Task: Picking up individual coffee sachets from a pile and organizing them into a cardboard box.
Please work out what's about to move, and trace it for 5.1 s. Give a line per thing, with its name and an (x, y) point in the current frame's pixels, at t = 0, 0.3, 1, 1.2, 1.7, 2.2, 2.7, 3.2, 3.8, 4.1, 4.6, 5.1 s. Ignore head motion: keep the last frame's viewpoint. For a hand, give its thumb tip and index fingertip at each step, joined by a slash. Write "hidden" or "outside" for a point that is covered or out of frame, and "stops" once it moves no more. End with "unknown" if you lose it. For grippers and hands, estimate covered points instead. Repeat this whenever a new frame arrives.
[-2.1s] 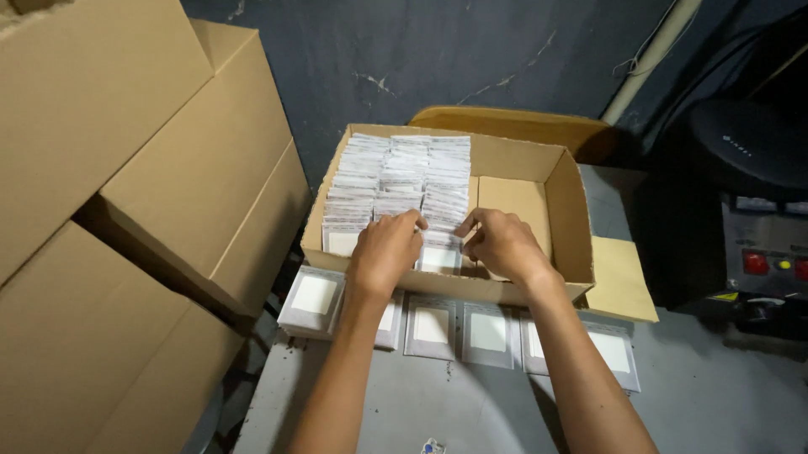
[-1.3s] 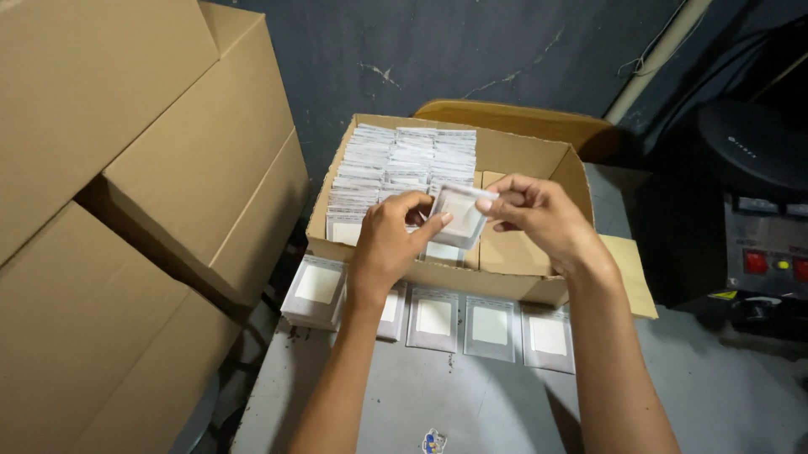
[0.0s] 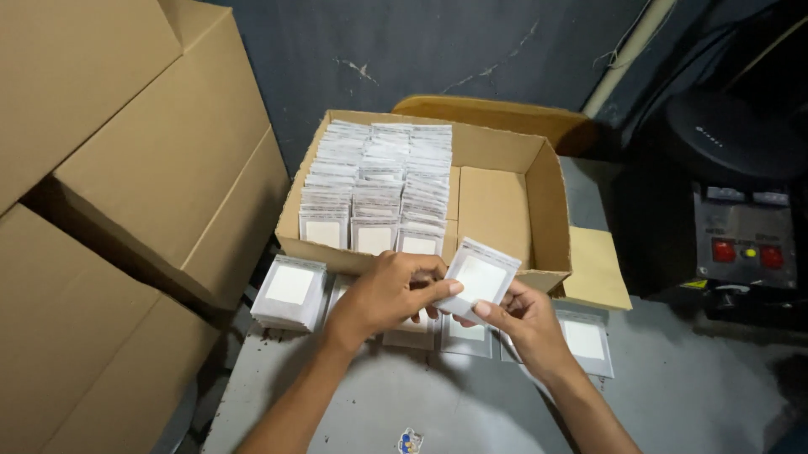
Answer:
small bunch of white coffee sachets: (478, 281) (472, 290) (466, 306) (472, 299) (462, 300) (452, 308) (459, 318) (457, 329) (453, 317) (458, 315) (464, 297) (482, 307)
left hand: (457, 287)/(447, 297) (456, 293)/(435, 296) (457, 300)/(442, 300) (453, 307)/(441, 305) (447, 302)/(432, 300) (451, 296)/(443, 282) (448, 297)/(440, 301) (448, 295)/(446, 301) (448, 296)/(448, 279) (448, 326)/(455, 271) (441, 324)/(450, 250) (455, 287)/(454, 282)
right hand: (475, 306)/(466, 283) (465, 314)/(456, 294) (466, 304)/(464, 298) (466, 308)/(467, 290) (488, 290)/(481, 284) (459, 320)/(459, 301) (482, 294)/(480, 294) (474, 298)/(472, 302) (468, 315)/(470, 313) (473, 307)/(470, 307) (466, 322)/(478, 270) (480, 312)/(495, 306)

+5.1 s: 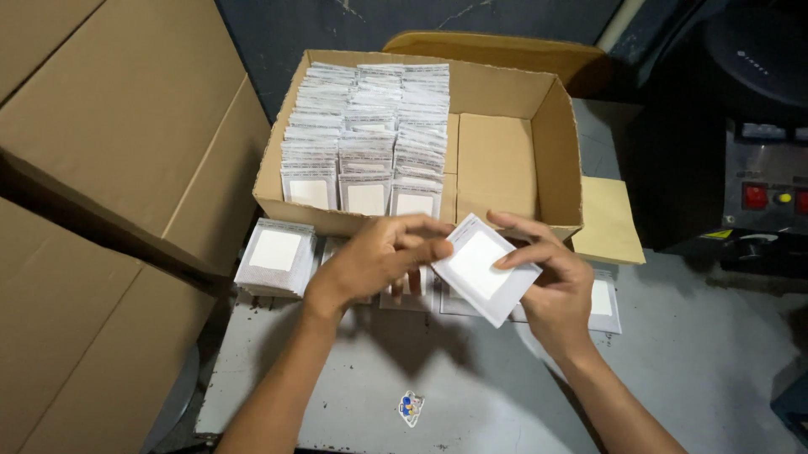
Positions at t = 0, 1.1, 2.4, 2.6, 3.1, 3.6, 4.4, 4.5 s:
small bunch of white coffee sachets: (485, 269) (455, 238) (461, 230) (460, 237) (470, 238) (467, 237) (460, 237) (459, 237)
left hand: (454, 248)/(453, 241) (444, 250)/(436, 228) (428, 242)/(432, 217) (433, 236)/(436, 228) (443, 261)/(442, 242) (447, 278)/(443, 258) (429, 248)/(435, 250) (427, 244)/(434, 250)
right hand: (483, 274)/(499, 266) (482, 255)/(490, 219) (479, 249)/(478, 236) (481, 245)/(476, 242) (488, 245)/(483, 244) (466, 267)/(472, 238) (484, 248)/(474, 241) (480, 248)/(474, 242)

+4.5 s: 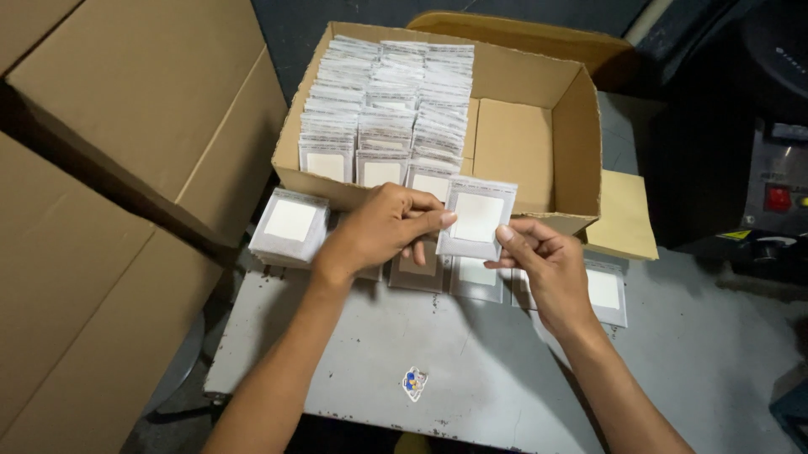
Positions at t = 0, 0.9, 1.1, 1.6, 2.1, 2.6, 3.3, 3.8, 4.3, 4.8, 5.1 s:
small bunch of white coffee sachets: (477, 218) (482, 218) (478, 223) (390, 246) (372, 239) (364, 243) (355, 248) (355, 244) (356, 244) stops
left hand: (446, 222)/(452, 229) (430, 230)/(440, 219) (383, 246)/(383, 234) (306, 311)/(310, 292) (315, 310)/(310, 279) (323, 308)/(313, 276) (318, 312)/(310, 275) (319, 312)/(307, 275) (318, 312)/(310, 275) (308, 303)/(305, 297) (322, 304)/(319, 310)
right hand: (498, 230)/(491, 224) (490, 238)/(495, 219) (483, 246)/(490, 225) (388, 267)/(400, 246) (368, 257)/(386, 234) (359, 265)/(376, 244) (332, 295)/(331, 270) (335, 284)/(337, 265) (335, 285)/(339, 265) (411, 223)/(414, 219) (463, 201)/(466, 197)

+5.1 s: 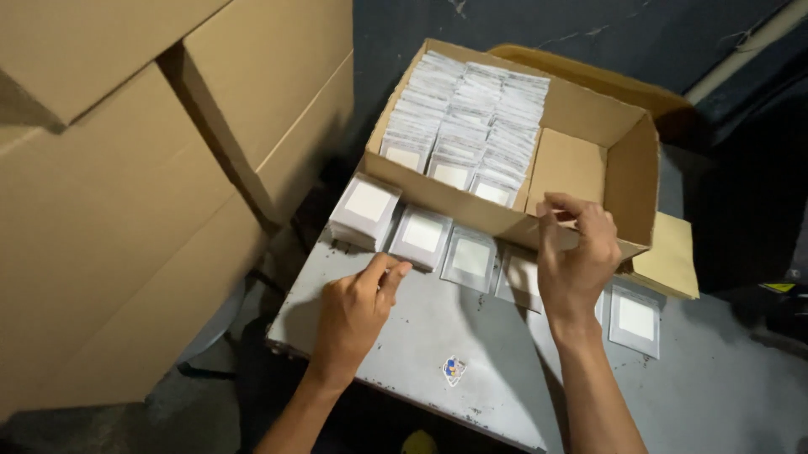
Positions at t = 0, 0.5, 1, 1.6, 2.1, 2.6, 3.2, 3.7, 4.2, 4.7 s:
small bunch of white coffee sachets: (451, 174) (451, 174) (451, 174) (451, 174) (453, 177) (502, 145) (552, 235) (543, 262) (550, 258) (530, 286)
left hand: (407, 272)/(398, 278) (465, 162)/(469, 146) (446, 145)/(456, 140) (446, 140)/(447, 149) (443, 143)/(440, 157) (500, 113)/(495, 103) (560, 220)/(548, 218) (535, 250)/(534, 245) (541, 263)/(528, 258) (551, 257)/(541, 256)
right hand: (545, 204)/(548, 201) (560, 213)/(560, 202) (558, 209)/(557, 199) (539, 201)/(538, 186) (484, 172)/(476, 159) (535, 149)/(535, 136) (578, 231)/(572, 235) (563, 248)/(564, 252) (572, 240)/(572, 238) (556, 251)/(547, 250)

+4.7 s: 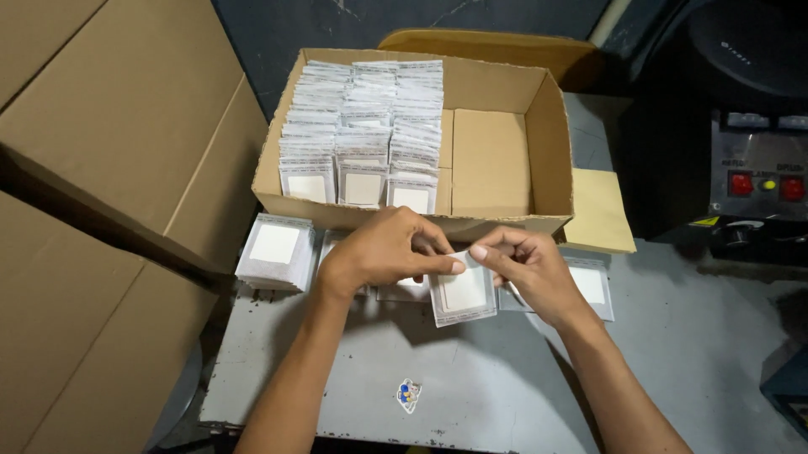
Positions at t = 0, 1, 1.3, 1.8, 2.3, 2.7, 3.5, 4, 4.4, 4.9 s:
small bunch of white coffee sachets: (462, 289) (458, 270) (465, 273) (458, 275) (458, 273) (444, 261) (458, 246) (457, 262) (462, 245) (457, 264)
left hand: (458, 265)/(453, 263) (439, 244)/(442, 259) (445, 246)/(448, 261) (450, 254)/(448, 260) (450, 251)/(440, 260) (448, 239)/(438, 247) (444, 242)/(438, 242) (441, 258)/(436, 255) (451, 237)/(438, 242) (448, 255)/(442, 256)
right hand: (470, 252)/(463, 251) (480, 232)/(466, 240) (473, 247)/(470, 243) (466, 250)/(468, 255) (472, 244)/(470, 251) (469, 247)/(463, 251) (474, 239)/(463, 237) (477, 237)/(470, 238) (462, 260)/(466, 241) (497, 234)/(495, 197)

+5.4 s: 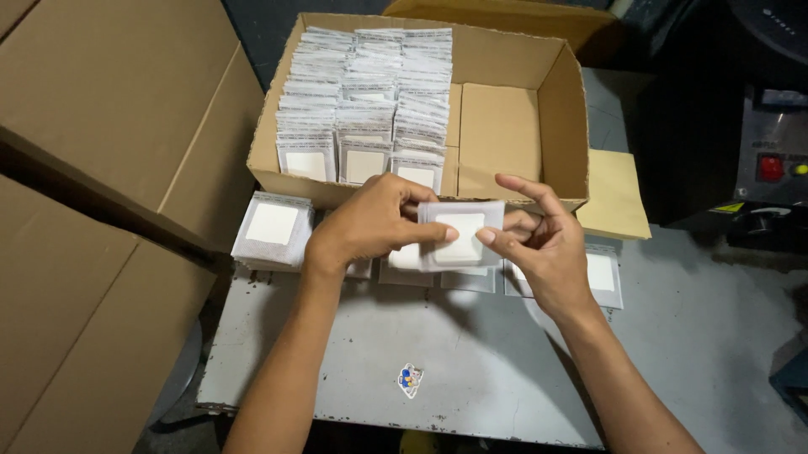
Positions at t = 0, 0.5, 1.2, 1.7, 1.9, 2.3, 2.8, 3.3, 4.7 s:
small bunch of white coffee sachets: (460, 236) (466, 212) (472, 197) (476, 201) (475, 201) (474, 202) (474, 201) (468, 210) (448, 196)
left hand: (445, 232)/(442, 231) (451, 231)/(442, 227) (446, 236)/(438, 231) (446, 238)/(436, 240) (443, 239)/(436, 240) (442, 239)/(437, 240) (449, 230)/(439, 240) (443, 219)/(432, 232) (437, 207)/(428, 195)
right hand: (486, 237)/(506, 179) (478, 236)/(484, 197) (482, 227)/(476, 224) (489, 221)/(488, 210) (497, 213)/(491, 209) (503, 206)/(490, 210) (484, 224)/(487, 208) (487, 224)/(488, 205) (487, 225)/(496, 189)

